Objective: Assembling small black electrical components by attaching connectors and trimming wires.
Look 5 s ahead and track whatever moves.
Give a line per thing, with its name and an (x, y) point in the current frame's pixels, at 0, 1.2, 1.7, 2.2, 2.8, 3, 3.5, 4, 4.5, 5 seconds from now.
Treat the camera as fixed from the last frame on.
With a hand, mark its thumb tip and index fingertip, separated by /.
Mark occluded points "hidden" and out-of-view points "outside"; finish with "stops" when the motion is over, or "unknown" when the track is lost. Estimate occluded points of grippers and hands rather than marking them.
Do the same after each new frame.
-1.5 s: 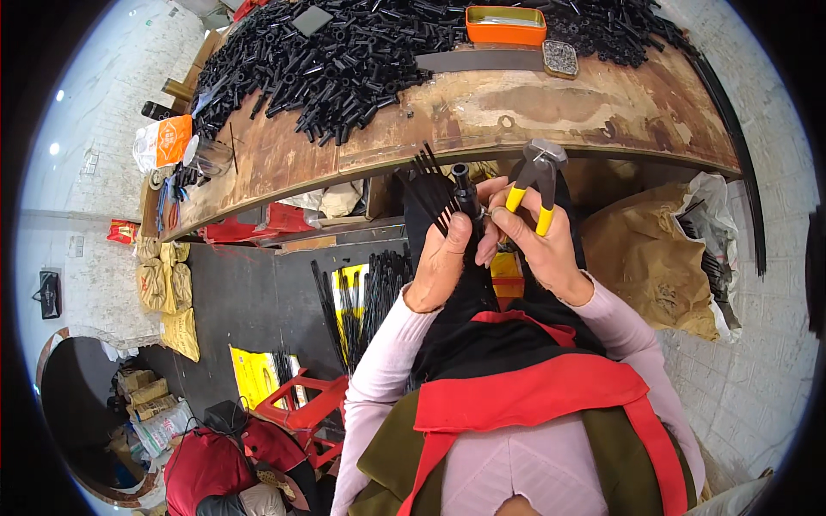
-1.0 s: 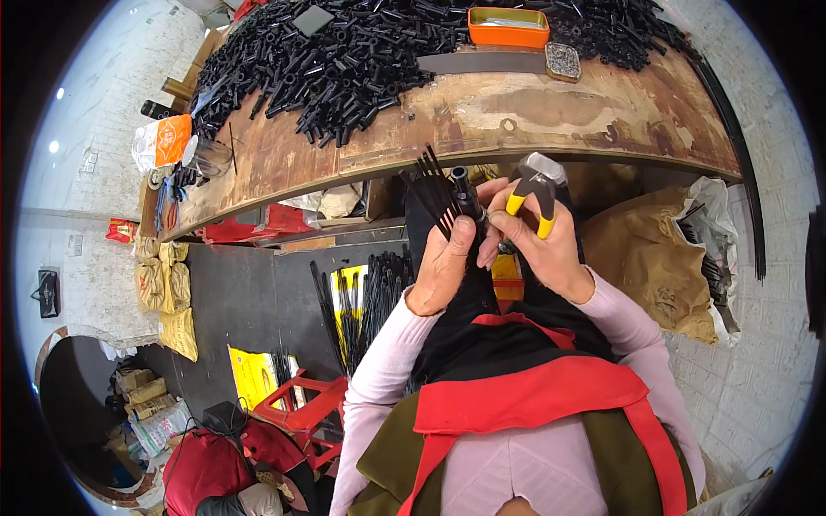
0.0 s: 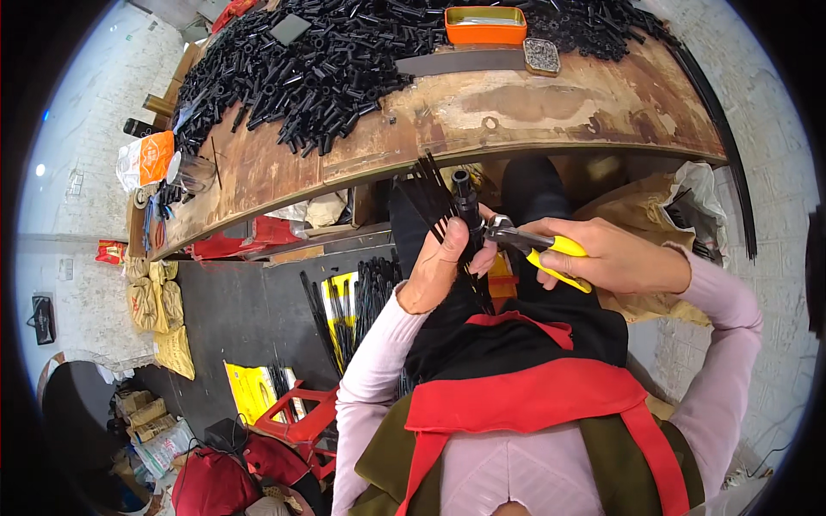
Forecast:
yellow-handled end-cutting pliers: (536, 249) (553, 114) (578, 115) stops
bundle of thin black ribs wired to a plastic hub: (462, 236) (322, 213) (545, 209) (475, 267) (503, 258) (507, 246) (517, 229) (522, 236) (526, 225) (507, 195)
left hand: (452, 220)/(498, 226) (275, 195)/(309, 170) (419, 214)/(443, 203) (457, 252)/(472, 262) (497, 246)/(491, 235) (503, 239)/(502, 223) (507, 211)/(513, 213) (534, 238)/(532, 212) (522, 221)/(505, 218) (513, 178)/(508, 171)
right hand: (542, 260)/(522, 242) (546, 147)/(551, 121) (647, 217)/(658, 186) (496, 286)/(490, 254) (500, 252)/(514, 232) (503, 254)/(520, 232) (522, 234)/(540, 209) (539, 225)/(567, 205) (553, 211)/(563, 187) (576, 57)/(572, 49)

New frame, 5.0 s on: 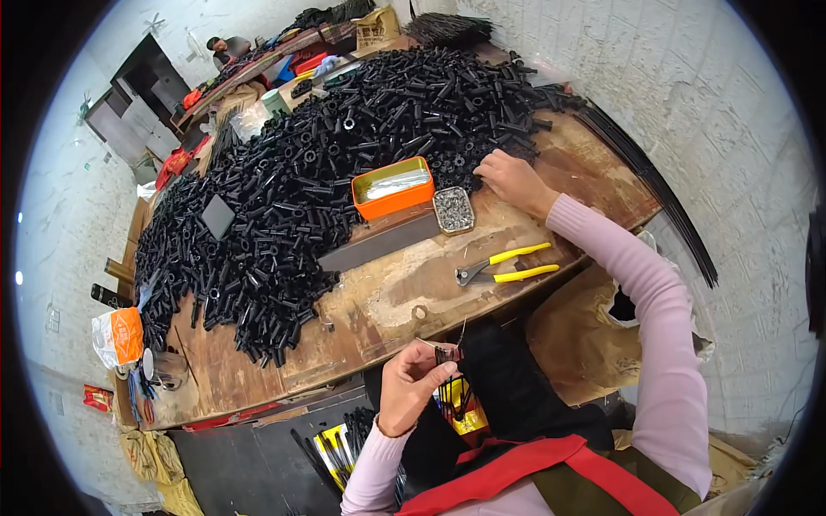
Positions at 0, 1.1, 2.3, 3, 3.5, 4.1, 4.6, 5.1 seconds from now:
bundle of thin black ribs wired to a plastic hub: (450, 381) (482, 433) (489, 435) (489, 442) (425, 438) (410, 438) (409, 429) (408, 417)
small round black plastic cap: hidden (495, 390) (504, 387) (493, 409) (362, 417) (344, 407) (345, 395) (352, 378)
left hand: (452, 364)/(446, 357) (491, 419)/(497, 386) (500, 406)/(495, 393) (478, 418)/(486, 409) (386, 424)/(336, 401) (375, 420)/(330, 395) (364, 416)/(338, 382) (355, 392)/(347, 360)
right hand: (488, 182)/(483, 174) (508, 391)/(497, 379) (507, 404)/(510, 388) (499, 421)/(505, 406) (418, 429)/(400, 412) (404, 430)/(397, 423) (399, 422)/(397, 415) (396, 406)/(395, 401)

